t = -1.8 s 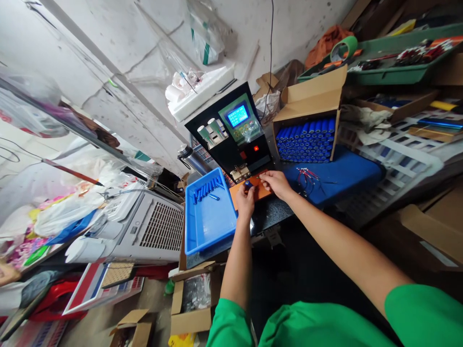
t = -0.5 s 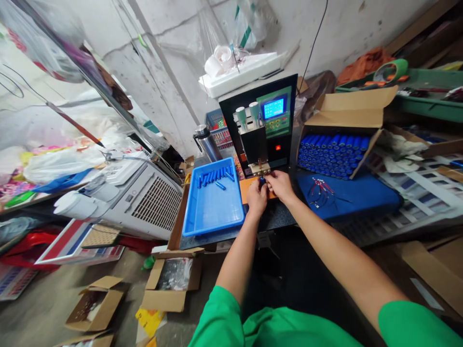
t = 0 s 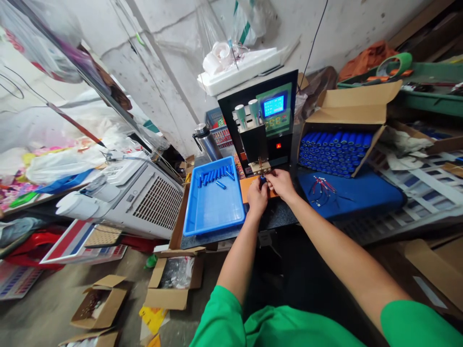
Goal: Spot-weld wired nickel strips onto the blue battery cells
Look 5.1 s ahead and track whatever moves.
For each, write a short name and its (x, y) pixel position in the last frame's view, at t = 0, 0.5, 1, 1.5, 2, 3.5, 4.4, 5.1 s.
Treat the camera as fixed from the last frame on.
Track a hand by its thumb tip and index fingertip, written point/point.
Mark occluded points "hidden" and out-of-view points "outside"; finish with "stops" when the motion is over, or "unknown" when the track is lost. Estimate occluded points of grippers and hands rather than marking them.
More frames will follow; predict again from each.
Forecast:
blue battery cell: (262, 181) (262, 181) (262, 181) (267, 185) (320, 143) hidden hidden hidden
wire lead with nickel strips: (265, 175) (264, 175) (267, 177) (272, 182) hidden hidden hidden hidden
wire lead with nickel strips: hidden hidden hidden hidden hidden (316, 173) (316, 187) (273, 199)
left hand: (265, 183)/(266, 178) (265, 183)/(265, 177) (265, 182)/(266, 179) (269, 185)/(268, 180) (269, 183)/(267, 182) (271, 182)/(269, 181) (297, 199)/(296, 194) (275, 200)/(273, 206)
right hand: (263, 173)/(268, 178) (263, 174)/(268, 178) (266, 172)/(269, 180) (270, 180)/(271, 188) (318, 145)/(318, 135) (314, 168)/(315, 170) (316, 166)/(320, 173) (274, 198)/(275, 198)

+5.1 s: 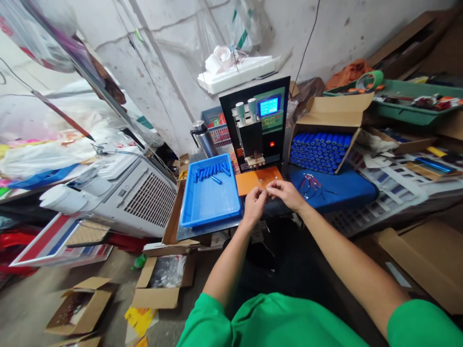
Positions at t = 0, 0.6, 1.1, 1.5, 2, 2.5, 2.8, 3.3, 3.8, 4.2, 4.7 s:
blue battery cell: (216, 179) (217, 190) (224, 174) (253, 176) stops
wire lead with nickel strips: (266, 190) (265, 180) (266, 179) (266, 180) (266, 177) (262, 169) (259, 169) (259, 169) (259, 170) (260, 169) (262, 173)
left hand: (268, 190)/(266, 197) (220, 177)/(217, 179) (227, 175)/(226, 174) (260, 177)/(255, 175) (260, 177)/(258, 174) (259, 177)/(258, 172) (259, 177)/(257, 171) (258, 177)/(257, 171) (259, 177)/(257, 172) (259, 177)/(257, 172) (260, 177)/(258, 176)
right hand: (267, 188)/(268, 189) (264, 180)/(265, 182) (265, 178)/(266, 180) (266, 175)/(267, 178) (265, 173)/(267, 176) (263, 167)/(264, 170) (259, 168)/(259, 171) (259, 169)/(258, 171) (259, 169)/(258, 171) (261, 171)/(261, 173) (262, 173)/(264, 178)

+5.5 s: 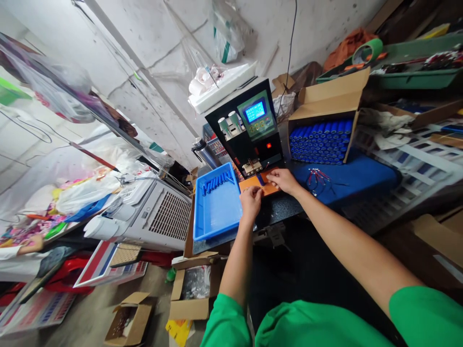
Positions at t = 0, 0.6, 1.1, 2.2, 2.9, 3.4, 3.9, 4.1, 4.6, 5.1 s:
blue battery cell: (260, 179) (260, 179) hidden (258, 179) (259, 180) (259, 180) (259, 180) (259, 180) (263, 182) (301, 133)
wire lead with nickel strips: (266, 183) (265, 186) (267, 180) (266, 174) (261, 175) (261, 175) (261, 175) (261, 175) (269, 178) hidden

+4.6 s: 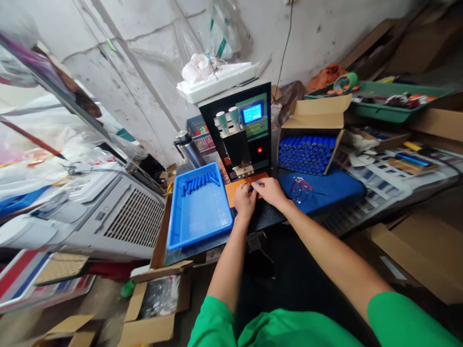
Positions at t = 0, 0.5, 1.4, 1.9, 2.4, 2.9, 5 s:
blue battery cell: (253, 187) (294, 143) hidden hidden hidden hidden hidden
wire lead with nickel strips: hidden hidden hidden (301, 177) (295, 175) (321, 162) (256, 187)
right hand: (254, 183)/(256, 190) (291, 147)/(292, 138) (300, 147)/(299, 146) (305, 173)/(302, 176) (296, 171)/(295, 173) (317, 148)/(320, 154) (255, 185)/(258, 189)

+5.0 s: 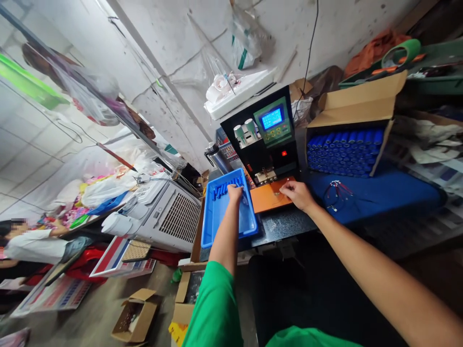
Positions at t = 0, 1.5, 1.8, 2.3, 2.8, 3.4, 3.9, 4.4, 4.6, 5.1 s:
wire lead with nickel strips: (280, 191) (277, 181) (275, 181) (274, 180) (274, 181) (277, 186) (280, 192) stops
right hand: (279, 188)/(282, 192) (274, 178)/(276, 181) (273, 180)/(274, 183) (273, 179)/(274, 183) (273, 179)/(274, 183) (277, 186)/(283, 192) (278, 184)/(286, 191) (279, 183)/(287, 190) (279, 184)/(286, 191) (277, 192)/(281, 194)

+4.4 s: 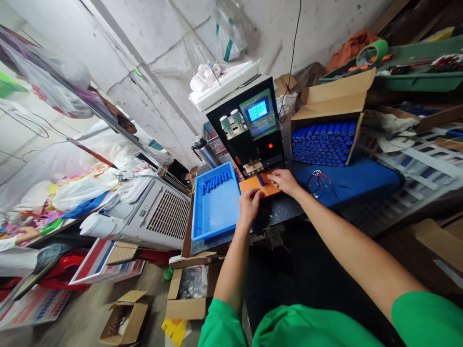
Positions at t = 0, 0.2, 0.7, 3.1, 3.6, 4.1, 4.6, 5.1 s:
blue battery cell: (261, 179) (261, 179) (261, 179) (259, 180) (258, 180) (258, 180) (260, 183) (287, 161)
wire lead with nickel strips: (266, 184) (266, 184) (265, 185) hidden hidden (261, 174) (266, 177) (291, 162)
left hand: (260, 191)/(262, 191) (261, 190)/(263, 192) (264, 186)/(266, 189) (263, 182)/(261, 179) stops

